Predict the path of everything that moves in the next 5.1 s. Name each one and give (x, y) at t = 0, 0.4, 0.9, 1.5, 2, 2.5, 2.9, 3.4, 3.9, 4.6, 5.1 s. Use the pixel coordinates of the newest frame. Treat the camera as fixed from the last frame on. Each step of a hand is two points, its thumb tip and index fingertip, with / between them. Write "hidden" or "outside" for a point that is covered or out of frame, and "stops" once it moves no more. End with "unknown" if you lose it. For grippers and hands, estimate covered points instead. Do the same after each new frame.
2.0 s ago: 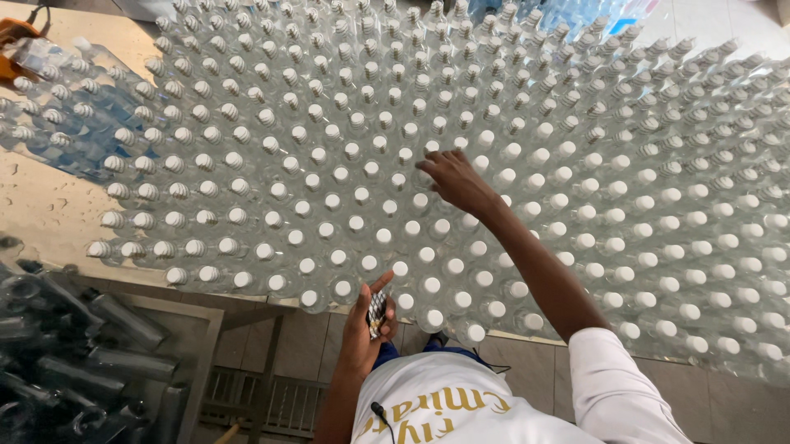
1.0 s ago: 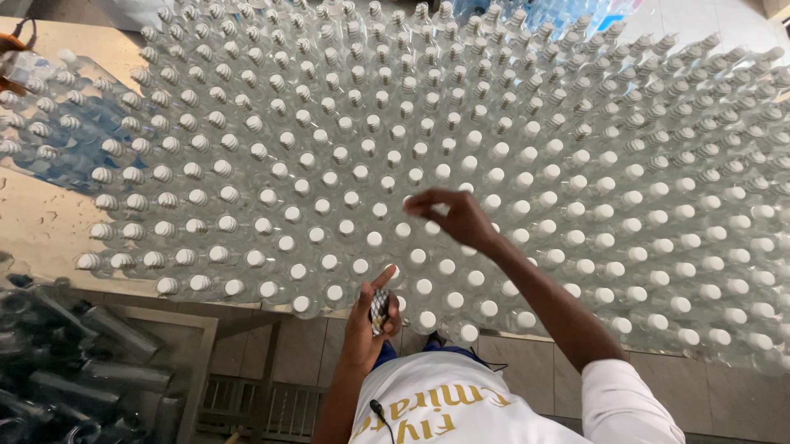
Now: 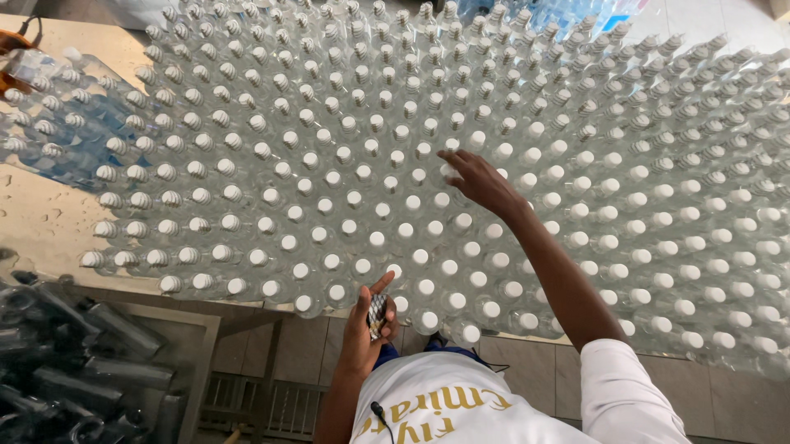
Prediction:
stack of striped plastic cap seals: (377, 314) (375, 315) (390, 321) (383, 312) (374, 315) (375, 316) (379, 312) (386, 316) (359, 321) stops
clear striped cap seal: hidden hidden hidden (400, 231) (413, 199) (413, 203) (382, 211) stops
left hand: (365, 290)/(393, 272) (363, 291)/(391, 273) (382, 292)/(407, 304) (370, 289)/(399, 271) (361, 292)/(390, 274) (363, 292)/(392, 275) (365, 289)/(392, 270) (374, 290)/(405, 295) (341, 294)/(370, 279) stops
right hand: (446, 181)/(438, 154) (446, 179)/(438, 165) (392, 305)/(389, 297) (406, 235)/(396, 224) (415, 206)/(407, 195) (413, 212)/(411, 200) (395, 266)/(392, 250) (391, 292)/(381, 284) (377, 235)/(368, 228) (382, 234)/(382, 231) (381, 242)/(371, 233)

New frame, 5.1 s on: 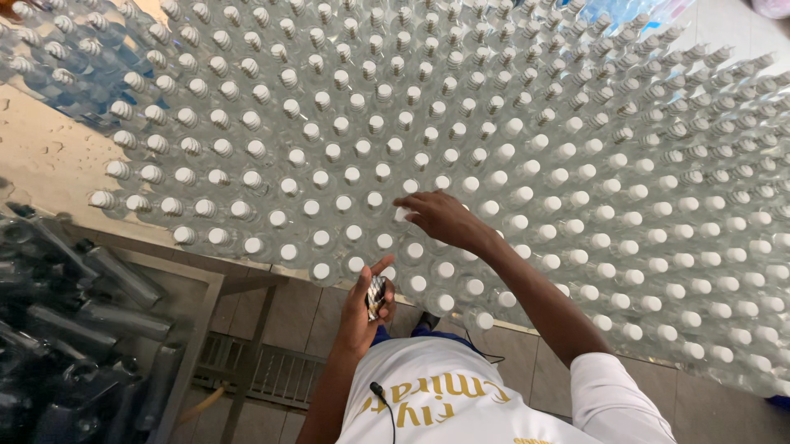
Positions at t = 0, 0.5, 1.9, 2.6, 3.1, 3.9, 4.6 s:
stack of striped plastic cap seals: (375, 296) (376, 294) (389, 289) stops
clear striped cap seal: (401, 215) (400, 215) (431, 207) stops
left hand: (364, 268)/(390, 258) (365, 267)/(390, 256) (381, 259)/(406, 254) stops
right hand: (407, 218)/(398, 207) (405, 223)/(397, 213) (429, 202)/(421, 194) (445, 205)/(441, 200) (444, 203)/(440, 200) (437, 218)/(428, 205) (433, 223)/(427, 205)

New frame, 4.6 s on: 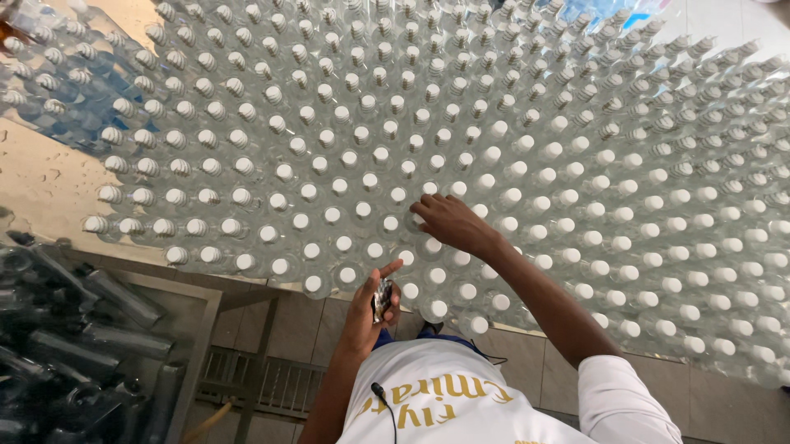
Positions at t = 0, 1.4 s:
right hand: (422, 230)/(416, 212) (413, 246)/(406, 238)

